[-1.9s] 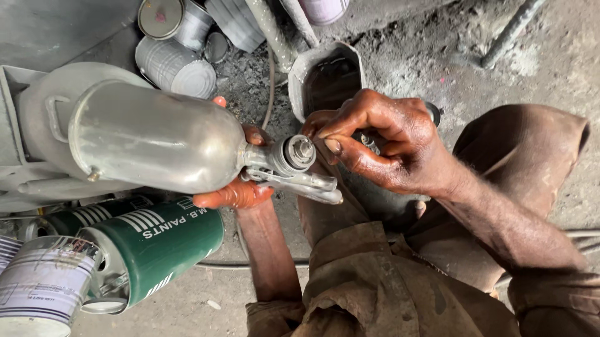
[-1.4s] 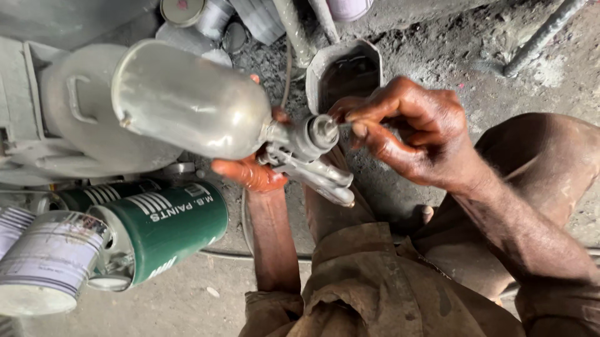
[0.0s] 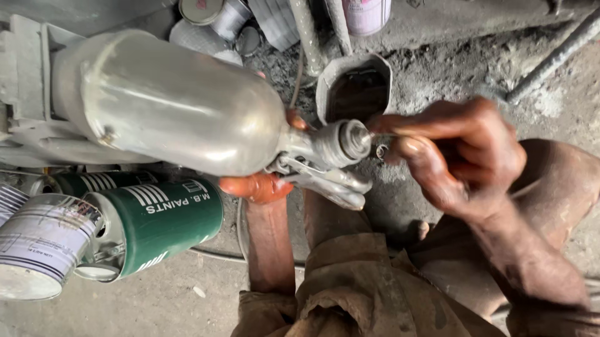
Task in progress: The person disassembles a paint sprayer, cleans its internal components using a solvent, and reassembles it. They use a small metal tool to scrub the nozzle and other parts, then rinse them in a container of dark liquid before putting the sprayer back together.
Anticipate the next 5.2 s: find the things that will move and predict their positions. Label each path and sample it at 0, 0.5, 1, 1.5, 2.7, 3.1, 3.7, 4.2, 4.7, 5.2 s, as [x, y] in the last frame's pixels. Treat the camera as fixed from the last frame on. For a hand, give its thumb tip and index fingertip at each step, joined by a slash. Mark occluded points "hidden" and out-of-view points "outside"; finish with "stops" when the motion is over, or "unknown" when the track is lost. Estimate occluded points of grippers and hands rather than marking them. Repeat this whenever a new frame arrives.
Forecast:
silver paint spray gun with cup: [234, 122] [245, 113] [245, 109] [258, 101] [277, 95] [272, 99] [277, 94] [268, 97] [275, 98] [277, 99]
thin metal cleaning wire: [382, 135] [372, 127] [365, 114] [365, 122] [362, 120] [365, 114] [370, 109] [361, 122] [369, 116] [365, 116]
left hand: [222, 165]/[262, 105] [220, 155]/[262, 98] [210, 151]/[254, 94] [206, 131]/[254, 70] [229, 131]/[280, 79] [229, 141]/[277, 86] [235, 135]/[264, 88] [230, 138]/[258, 88] [232, 141]/[271, 88] [232, 137]/[259, 91]
right hand: [415, 141]/[420, 133] [388, 125]/[394, 122] [383, 107]/[383, 106] [393, 120]/[397, 108] [378, 119]/[386, 109] [383, 107]/[388, 98] [384, 114]/[407, 106] [378, 113]/[388, 108] [389, 116]/[400, 106] [382, 118]/[398, 107]

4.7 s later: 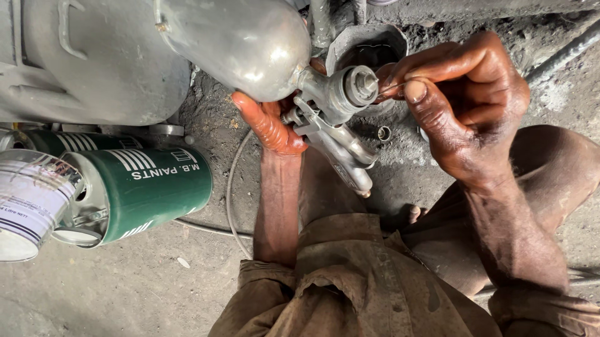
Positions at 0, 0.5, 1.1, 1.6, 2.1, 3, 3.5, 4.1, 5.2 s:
silver paint spray gun with cup: [281, 64] [283, 65] [283, 61] [287, 60] [299, 50] [298, 53] [303, 57] [275, 65] [243, 112]
thin metal cleaning wire: [392, 86] [388, 86] [393, 80] [390, 76] [389, 76] [385, 87] [376, 96] [368, 103] [333, 159]
left hand: [234, 105]/[277, 52] [233, 102]/[263, 55] [234, 102]/[272, 51] [240, 94]/[270, 52] [244, 84]/[284, 43] [254, 77]/[296, 45] [251, 71]/[296, 44] [224, 85]/[279, 53] [203, 141]/[252, 107]
right hand: [414, 88]/[427, 77] [407, 89]/[426, 78] [409, 86]/[430, 77] [406, 77]/[427, 73] [401, 81]/[413, 73] [399, 88]/[404, 88] [391, 102]/[397, 91] [376, 112]/[379, 97] [353, 174]/[346, 172]

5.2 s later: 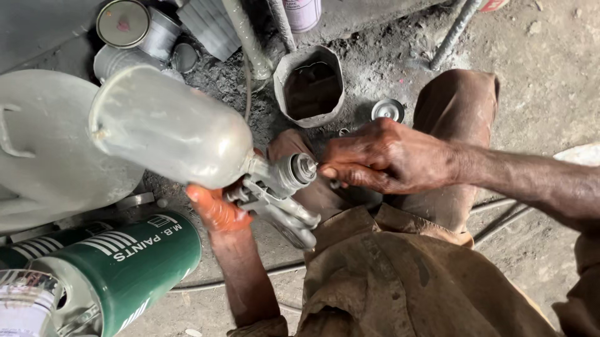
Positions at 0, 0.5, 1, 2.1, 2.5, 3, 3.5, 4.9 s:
silver paint spray gun with cup: [220, 154] [253, 171] [254, 160] [227, 138] [226, 136] [231, 132] [229, 131] [218, 121]
thin metal cleaning wire: [319, 166] [352, 164] hidden [302, 140] [304, 130] [302, 133] [298, 129] [303, 119]
left hand: [193, 193]/[226, 148] [233, 205]/[260, 165] [228, 197]/[243, 148] [204, 177]/[228, 135] [202, 176]/[222, 133] [206, 173]/[225, 129] [205, 170]/[227, 128] [195, 161]/[212, 114]
right hand: [341, 172]/[333, 174] [362, 172]/[360, 181] [385, 170]/[369, 161] [326, 139]/[316, 126] [327, 124]/[321, 118] [317, 132]/[316, 123] [317, 127]/[316, 120] [321, 118]/[320, 111]

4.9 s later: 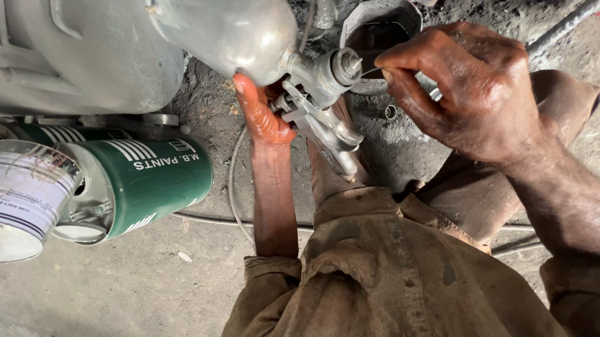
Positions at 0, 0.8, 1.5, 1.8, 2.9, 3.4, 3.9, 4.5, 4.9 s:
silver paint spray gun with cup: [270, 54] [277, 53] [280, 56] [269, 65] [221, 76] [274, 91] [323, 83] [454, 43] [453, 61]
left hand: [238, 88]/[264, 46] [240, 85]/[270, 47] [250, 90]/[285, 59] [257, 104]/[272, 57] [226, 100]/[238, 62] [289, 123]/[278, 98] [353, 116]/[329, 85] [389, 110]/[368, 86] [395, 126]/[395, 101]
right hand: [391, 76]/[395, 67] [399, 79]/[401, 69] [393, 88]/[393, 77] [400, 90]/[383, 76] [563, 32]/[555, 22] unknown

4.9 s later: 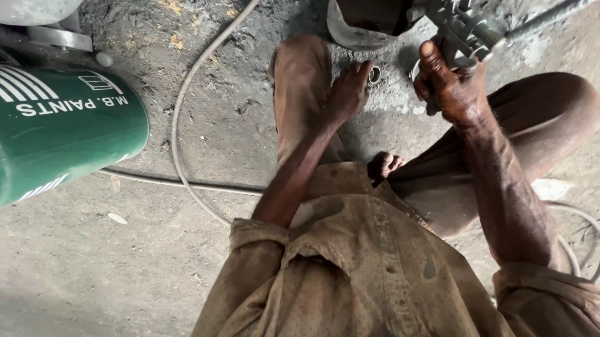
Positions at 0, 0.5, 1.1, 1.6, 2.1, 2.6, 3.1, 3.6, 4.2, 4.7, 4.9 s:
silver paint spray gun with cup: [459, 26] [450, 29] outside outside outside outside outside outside outside outside outside
small round metal air cap: [373, 74] [374, 73] [374, 3] outside outside outside outside outside outside outside outside
left hand: [368, 90]/[374, 60] [368, 83]/[376, 53] [345, 25]/outside outside outside outside [401, 11]/outside [413, 32]/outside [419, 20]/outside [410, 10]/outside [411, 33]/outside
right hand: [423, 45]/[427, 58] [420, 56]/[414, 33] [419, 38]/[412, 30] [418, 39]/[405, 35] [445, 42]/[410, 35] [449, 50]/[409, 31] [453, 61]/[412, 49] [459, 65]/[410, 44] [467, 67]/[415, 46] [467, 69]/[414, 59] [467, 74]/[418, 64]

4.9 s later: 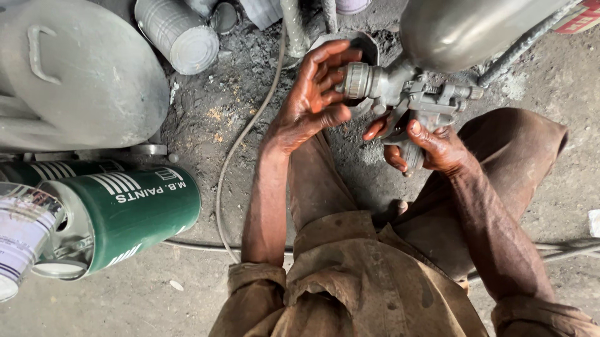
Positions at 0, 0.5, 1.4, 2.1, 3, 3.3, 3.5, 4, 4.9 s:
silver paint spray gun with cup: [431, 58] [432, 52] [440, 51] [443, 51] [432, 56] [432, 61] [437, 61] [410, 50] [402, 60]
small round metal air cap: [355, 80] [362, 73] [366, 67] [366, 69] [357, 71] [359, 73] [364, 72] [354, 80] [363, 62]
left hand: [346, 102]/[345, 52] [362, 108]/[360, 64] [350, 89]/[347, 44] [359, 96]/[358, 54] [353, 85]/[355, 37] [353, 76]/[365, 56] [358, 87]/[368, 51] [360, 84]/[373, 58] [342, 79]/[328, 54]
right hand: [415, 120]/[380, 119] [424, 112]/[383, 106] [422, 114]/[384, 114] [420, 113]/[385, 121] [408, 117]/[385, 121] [406, 118]/[381, 123] [411, 119]/[383, 123] [381, 123]/[373, 122] [386, 108]/[393, 111]

